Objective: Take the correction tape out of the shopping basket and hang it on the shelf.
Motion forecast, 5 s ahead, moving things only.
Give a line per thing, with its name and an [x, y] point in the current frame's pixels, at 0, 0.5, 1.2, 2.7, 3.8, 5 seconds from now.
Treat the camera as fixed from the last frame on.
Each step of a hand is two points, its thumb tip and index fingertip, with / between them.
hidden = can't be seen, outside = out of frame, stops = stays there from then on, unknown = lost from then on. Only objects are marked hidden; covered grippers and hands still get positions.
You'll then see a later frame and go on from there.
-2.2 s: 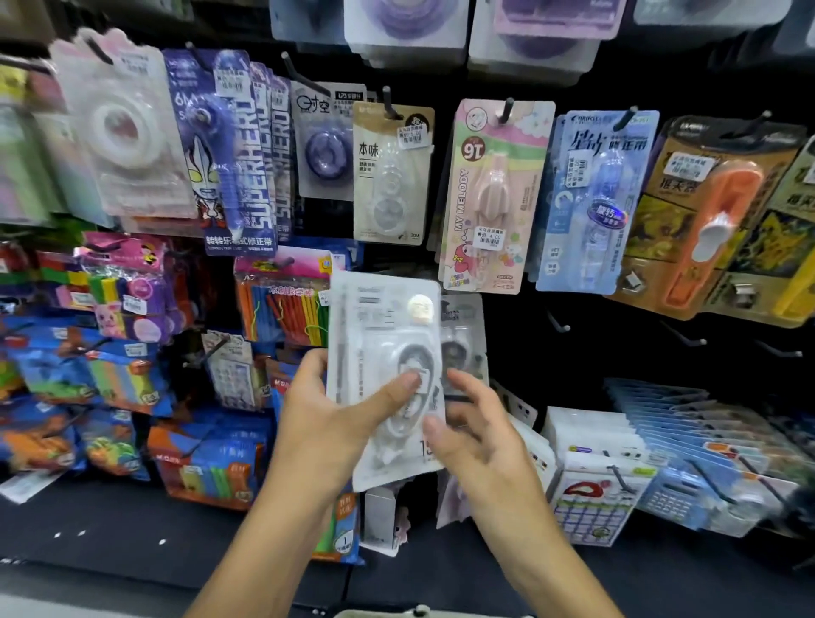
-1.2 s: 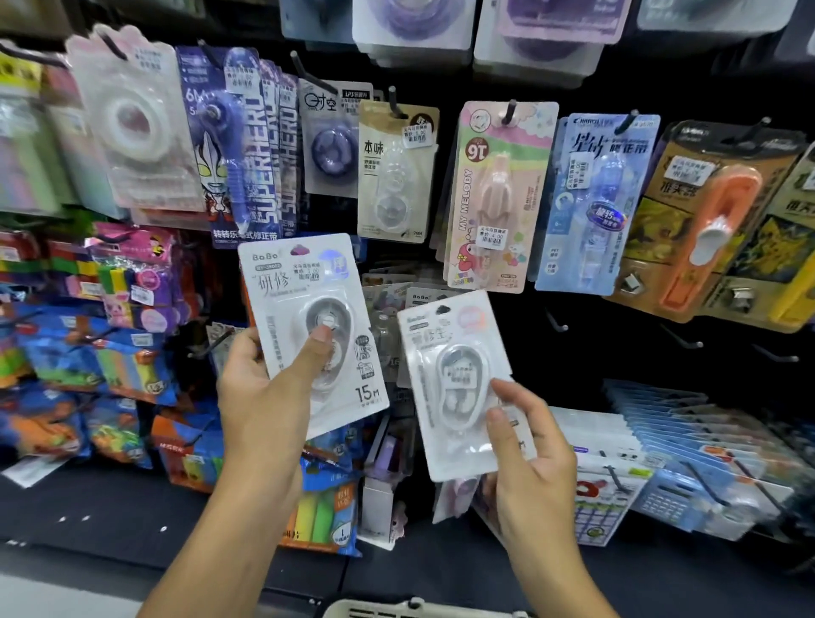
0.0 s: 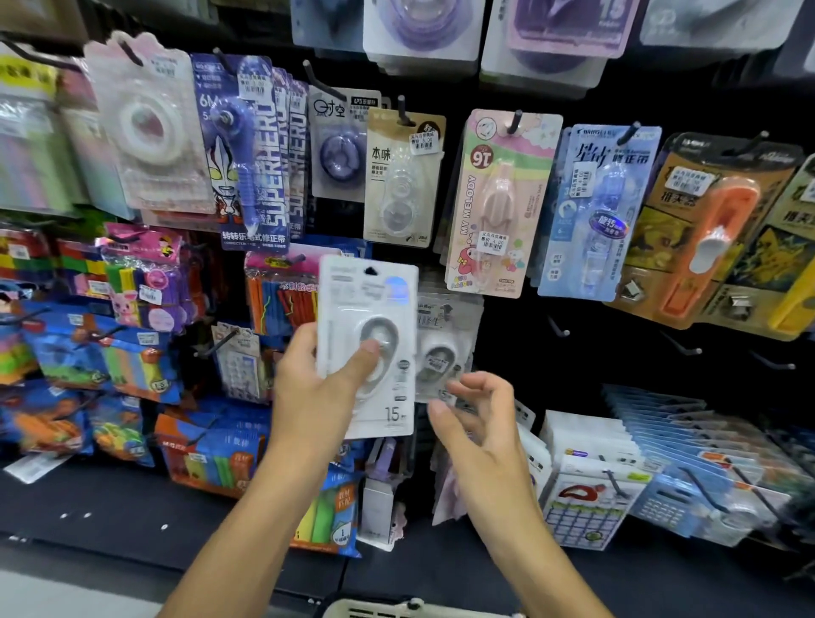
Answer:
white correction tape pack: [367, 347] [451, 392] [439, 347] [454, 422] stops
left hand: [375, 343]/[360, 330] [397, 345]/[390, 308] [397, 396]/[402, 378] outside outside outside
right hand: [421, 399]/[449, 367] [457, 388]/[473, 353] [437, 369]/[454, 322] outside outside outside

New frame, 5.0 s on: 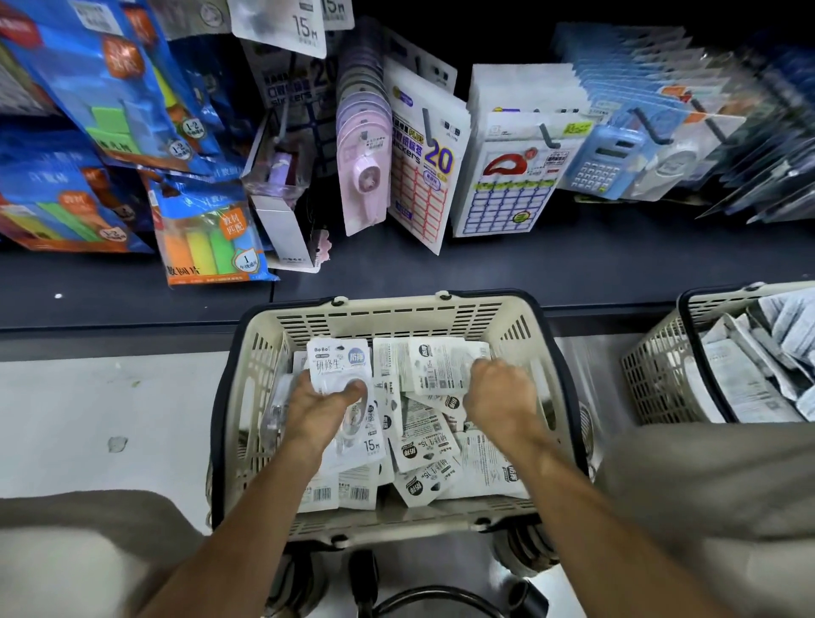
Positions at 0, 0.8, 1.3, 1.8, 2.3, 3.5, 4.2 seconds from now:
white correction tape pack: hidden [319, 372] [293, 349] outside outside outside outside
white correction tape pack: [446, 366] [435, 369] [424, 339] outside outside outside hidden
white correction tape pack: hidden [363, 425] [336, 385] outside outside outside outside
white correction tape pack: [346, 403] hidden hidden hidden hidden outside outside
left hand: [363, 386]/[344, 367] [392, 403]/[364, 383] [356, 353]/[315, 332] outside outside outside outside
right hand: [480, 383]/[485, 367] [447, 387]/[436, 343] [440, 347]/[435, 339] [305, 38]/[292, 15] outside outside outside

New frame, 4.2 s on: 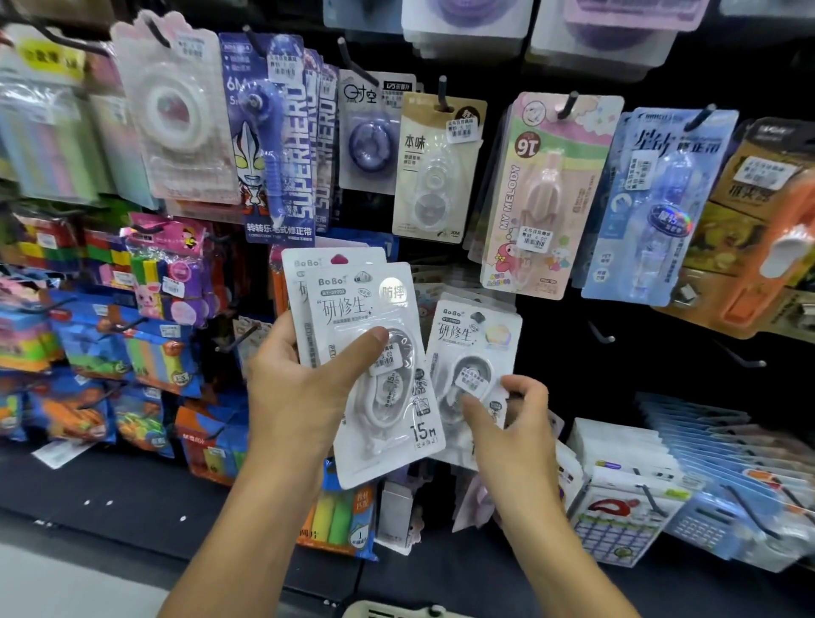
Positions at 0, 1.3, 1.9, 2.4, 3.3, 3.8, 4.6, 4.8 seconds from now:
white correction tape pack: [306, 306] [409, 392] [501, 408] [599, 405] [562, 366] hidden hidden hidden
white correction tape pack: [382, 375] [511, 413] [593, 373] hidden hidden hidden hidden hidden
left hand: [381, 339]/[350, 305] [441, 366]/[435, 346] [536, 391]/[527, 368] [549, 387]/[521, 344] outside outside outside outside
right hand: [467, 394]/[494, 375] [541, 416]/[539, 387] [617, 419]/[645, 388] [649, 426]/[636, 406] outside outside outside outside

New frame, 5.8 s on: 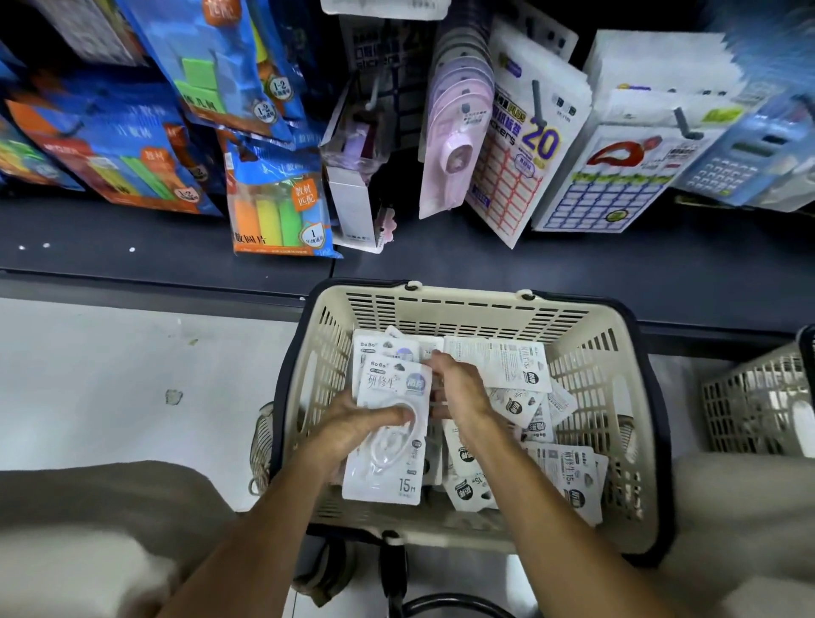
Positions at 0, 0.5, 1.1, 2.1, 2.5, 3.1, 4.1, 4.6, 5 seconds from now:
white correction tape pack: hidden hidden [396, 372] outside outside hidden hidden hidden hidden
white correction tape pack: [388, 429] [347, 367] [360, 384] outside outside outside hidden hidden hidden
white correction tape pack: [372, 347] [302, 304] [336, 309] hidden hidden [471, 34] outside outside outside
left hand: [412, 420]/[394, 396] [364, 350]/[322, 344] [391, 365]/[360, 348] outside outside unknown
right hand: [436, 353]/[414, 370] [376, 391]/[375, 388] [410, 355]/[405, 349] outside outside outside outside outside outside

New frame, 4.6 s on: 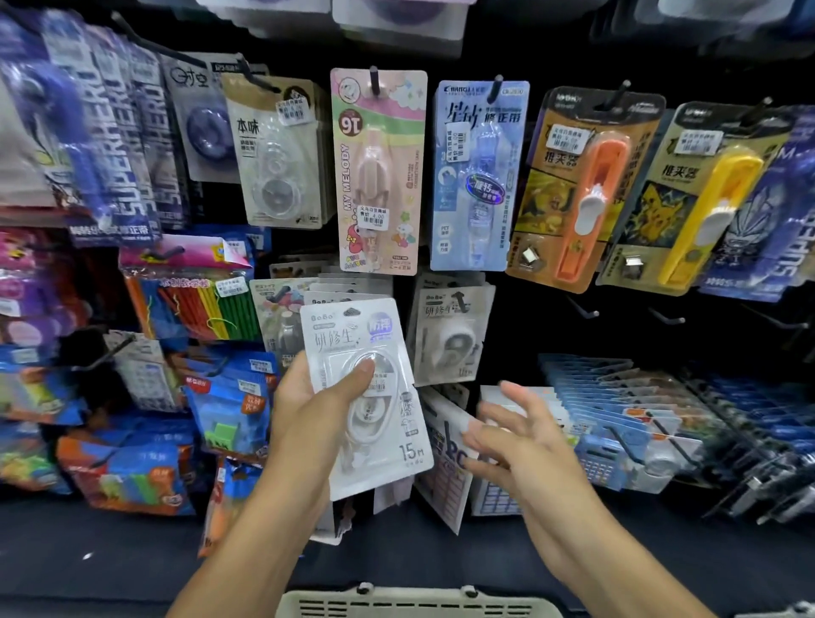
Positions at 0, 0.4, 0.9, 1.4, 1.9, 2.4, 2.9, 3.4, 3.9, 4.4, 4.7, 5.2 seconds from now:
white correction tape pack: [367, 395] [454, 401] [486, 388] [443, 320] hidden hidden hidden hidden hidden hidden hidden hidden
left hand: [369, 363]/[360, 340] [404, 371]/[387, 333] [393, 396]/[374, 332] [372, 399]/[359, 349] outside outside outside outside outside outside outside outside
right hand: [464, 422]/[487, 382] [488, 412]/[484, 406] [515, 412]/[522, 396] [470, 479]/[460, 453] outside outside outside outside outside outside outside outside

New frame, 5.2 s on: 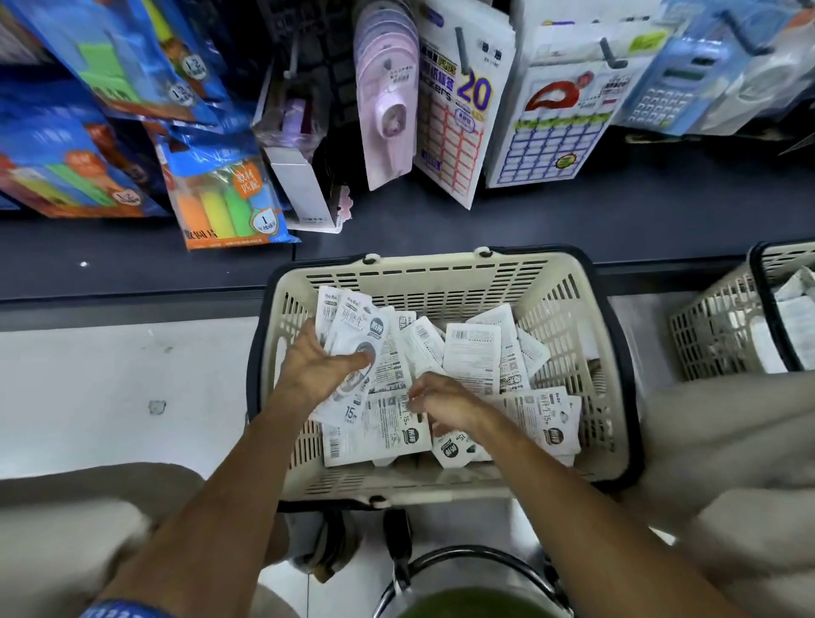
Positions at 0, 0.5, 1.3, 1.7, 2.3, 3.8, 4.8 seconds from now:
white correction tape pack: [355, 363] [357, 365] hidden hidden hidden hidden outside
white correction tape pack: [377, 429] [378, 415] [361, 360] [346, 356] [342, 368] hidden hidden
white correction tape pack: hidden hidden [439, 421] [439, 421] [414, 431] hidden hidden
left hand: [373, 350]/[332, 325] [372, 356]/[320, 323] [389, 350]/[374, 340] [373, 343]/[340, 331] [366, 350]/[331, 338] outside outside
right hand: [411, 409]/[407, 401] [396, 400]/[371, 392] [403, 312]/[394, 317] [438, 421]/[442, 395] [414, 412]/[393, 413] outside outside

